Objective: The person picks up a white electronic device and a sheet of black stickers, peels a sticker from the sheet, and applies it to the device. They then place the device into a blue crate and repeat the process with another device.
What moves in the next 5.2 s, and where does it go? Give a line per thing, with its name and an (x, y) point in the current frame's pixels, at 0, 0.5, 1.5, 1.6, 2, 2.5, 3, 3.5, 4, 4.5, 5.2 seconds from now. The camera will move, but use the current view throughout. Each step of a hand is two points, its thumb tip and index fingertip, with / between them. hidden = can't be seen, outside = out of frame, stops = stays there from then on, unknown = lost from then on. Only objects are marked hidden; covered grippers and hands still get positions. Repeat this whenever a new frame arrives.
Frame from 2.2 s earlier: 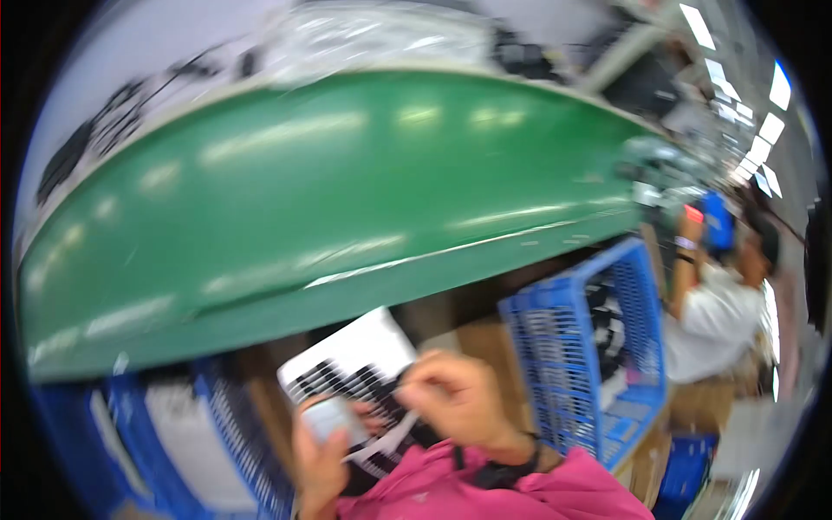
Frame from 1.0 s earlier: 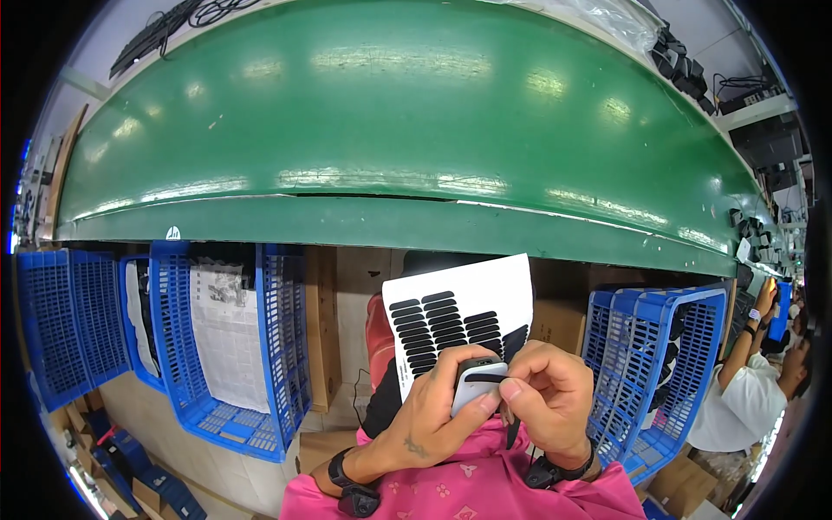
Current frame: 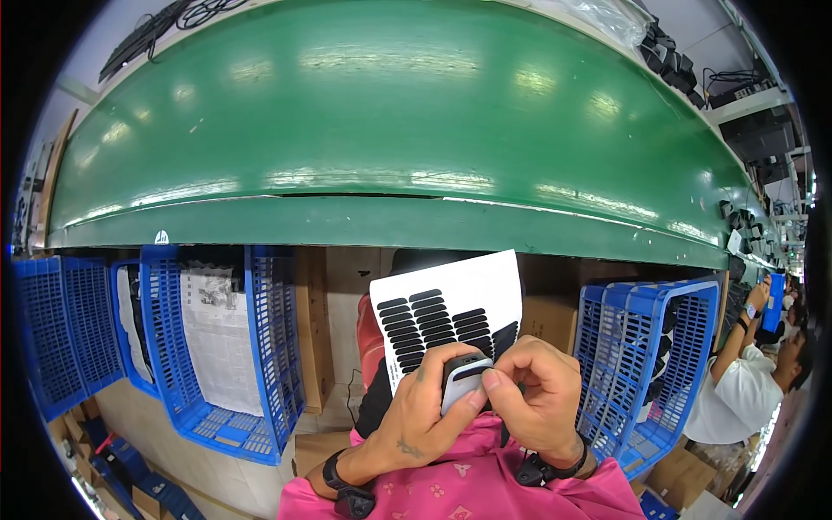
white and black electronic device: (464, 380) (462, 377) (441, 364) (441, 365) (445, 363) (352, 360) (221, 298) (236, 278) hidden hidden hidden
black oblong sticker: (469, 372) (466, 366) (445, 352) (445, 352) hidden hidden hidden hidden hidden hidden hidden
right hand: (491, 373)/(501, 374) (493, 364)/(505, 369) (467, 356)/(473, 353) (467, 356)/(473, 352) (462, 347)/(470, 338) (448, 349)/(447, 324) (600, 256)/(579, 274) (614, 242)/(599, 242) (592, 271)/(583, 284) (640, 218)/(635, 218) (648, 82)/(665, 66)

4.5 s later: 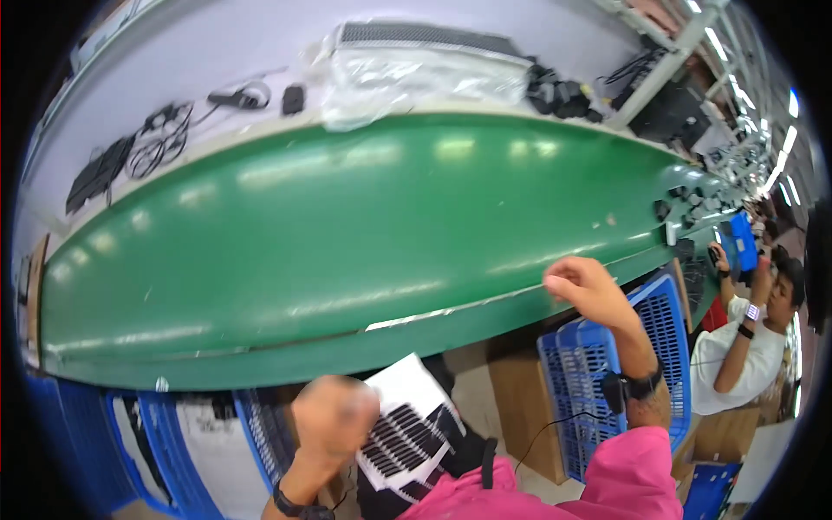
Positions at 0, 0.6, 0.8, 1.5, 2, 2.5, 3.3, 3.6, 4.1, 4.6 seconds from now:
white and black electronic device: hidden hidden hidden hidden (542, 125) (487, 244) (380, 392) (391, 410) (403, 421) (337, 477)
white and black electronic device: hidden hidden hidden hidden (540, 117) (465, 222) (359, 360) (384, 380) (477, 311) (542, 217)
white and black electronic device: hidden hidden hidden (536, 95) (540, 103) (501, 195) (572, 200) (557, 204) stops
left hand: (373, 395)/(361, 398) (478, 357)/(472, 347) (474, 368)/(472, 356) (484, 363)/(478, 356) (480, 358)/(478, 350) (471, 266)/(445, 260) (368, 349)/(394, 355) (394, 366)/(404, 370) (430, 415)/(422, 388) (333, 461)/(338, 454)
right hand: (543, 280)/(542, 279) (537, 129)/(550, 104) (528, 110)/(540, 86) (525, 103)/(536, 88) (534, 107)/(543, 100) (465, 258)/(483, 203) (553, 215)/(566, 205) (528, 244)/(538, 223) (473, 316)/(477, 291) (533, 219)/(545, 201)

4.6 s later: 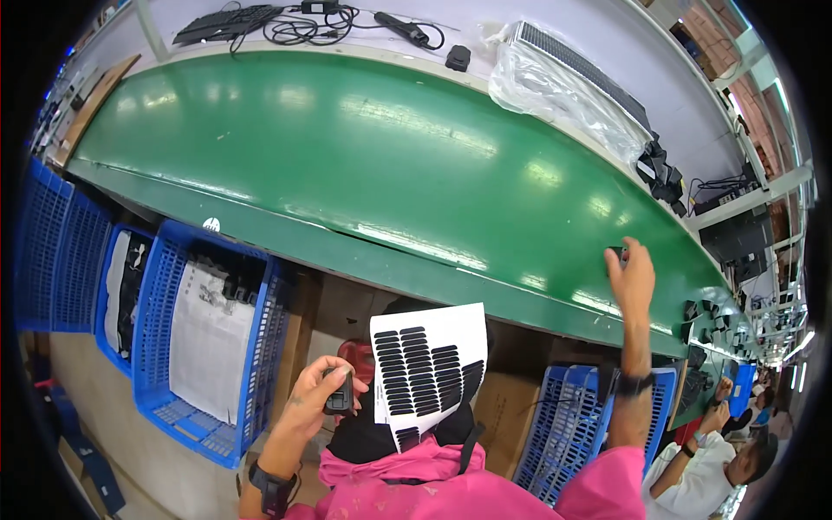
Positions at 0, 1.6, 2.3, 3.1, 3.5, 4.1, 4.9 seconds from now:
white and black electronic device: (339, 393) (443, 404) (444, 398) (441, 398) (439, 397) (433, 400) (373, 385)
white and black electronic device: (616, 256) (589, 248) stops
black oblong sticker: hidden (451, 402) (448, 399) (444, 396) (441, 396) (435, 396) (362, 368)
left hand: (347, 374)/(351, 372) (454, 415)/(455, 379) (451, 410)/(454, 380) (450, 407)/(451, 378) (437, 405)/(447, 376) (431, 402)/(440, 378) (347, 376)/(371, 354)
right hand: (612, 252)/(625, 245) (470, 408)/(474, 406) unknown

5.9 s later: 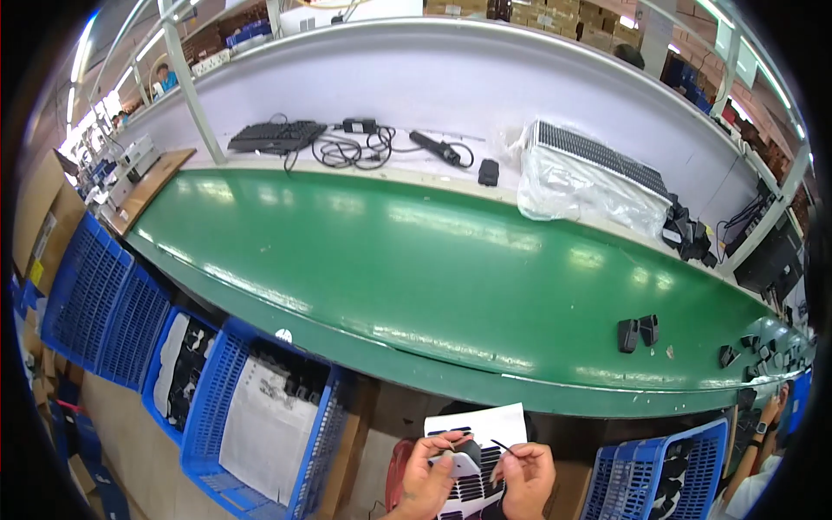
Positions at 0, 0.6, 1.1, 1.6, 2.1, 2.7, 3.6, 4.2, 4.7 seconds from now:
white and black electronic device: (459, 459) (471, 477) (481, 478) (481, 477) (480, 477) (480, 476) (369, 446) (272, 393) (269, 399)
black oblong sticker: (501, 446) (501, 469) (485, 476) (484, 473) (482, 473) (481, 475) hidden hidden hidden
left hand: (454, 456)/(450, 446) (487, 482)/(484, 456) (487, 489)/(489, 457) (488, 487)/(491, 457) (488, 487)/(491, 457) (480, 485)/(490, 459) (351, 447)/(358, 419) (262, 383)/(270, 397) (266, 400)/(276, 403)
right hand: (506, 460)/(516, 452) (519, 470)/(521, 468) (504, 474)/(507, 475) (501, 471)/(505, 471) (498, 474)/(502, 472) (495, 475)/(503, 471) (607, 410)/(582, 420) (621, 409)/(606, 424) (621, 411)/(602, 417)

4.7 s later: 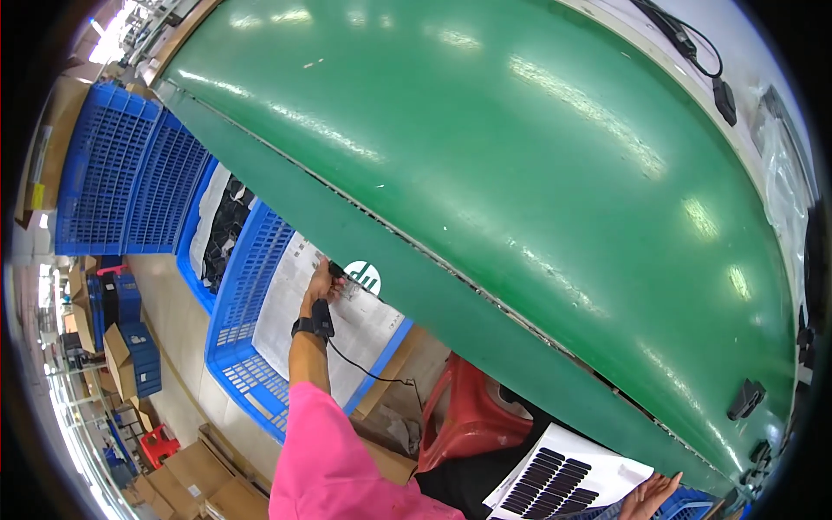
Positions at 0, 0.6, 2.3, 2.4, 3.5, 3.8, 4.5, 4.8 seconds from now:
white and black electronic device: (742, 399) (742, 399) (490, 439) (487, 438) (520, 487) (520, 487) (523, 481) (522, 480)
white sheet of black stickers: (566, 480) (566, 480) (577, 490) (577, 491) (596, 497) stops
black oblong sticker: hidden hidden (593, 490) (593, 491) outside outside outside outside
left hand: (330, 274)/(343, 274) (314, 246)/(326, 251) (533, 490)/(534, 449) (533, 490)/(531, 448) outside/(578, 513) outside/(577, 512) outside/(578, 516) outside/(571, 513)
right hand: (684, 472)/(670, 465) (666, 471)/(642, 473) (593, 505)/(600, 504) (591, 508)/(599, 507) outside outside outside outside

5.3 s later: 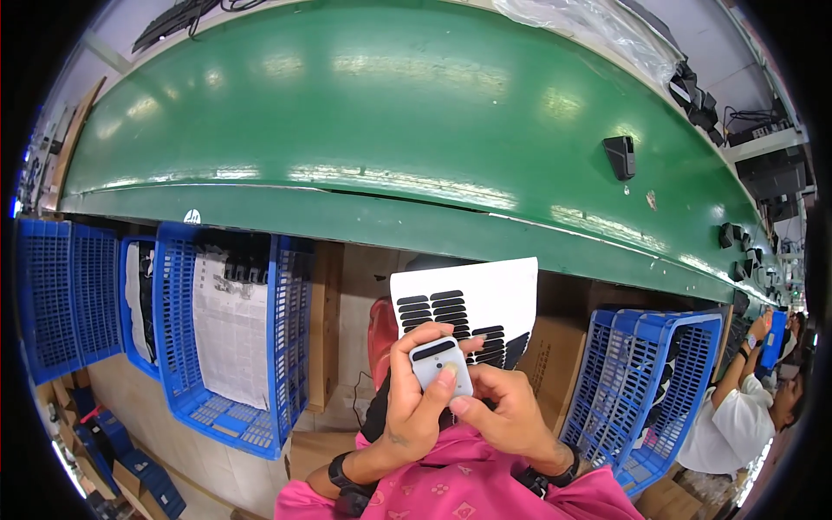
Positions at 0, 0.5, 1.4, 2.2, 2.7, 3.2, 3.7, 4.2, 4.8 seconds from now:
white and black electronic device: (441, 369) (445, 404) (441, 369) (452, 372) (452, 372) (451, 374) (450, 375) (431, 372) (208, 296)
black oblong sticker: hidden hidden (491, 358) (451, 365) (450, 364) (449, 363) (449, 361) (430, 349) hidden
left hand: (449, 372)/(435, 329) (454, 429)/(465, 373) (437, 381)/(443, 334) (452, 381)/(455, 341) (453, 380)/(454, 342) (448, 376)/(455, 341) (447, 376)/(454, 341) (420, 371)/(445, 329) (216, 298)/(206, 293)
right hand: (456, 399)/(454, 388) (481, 388)/(485, 368) (506, 367)/(509, 365) (472, 366)/(473, 368) (470, 362)/(473, 366) (469, 364)/(473, 365) (466, 360)/(479, 361) (540, 316)/(546, 337) (630, 265)/(607, 268)

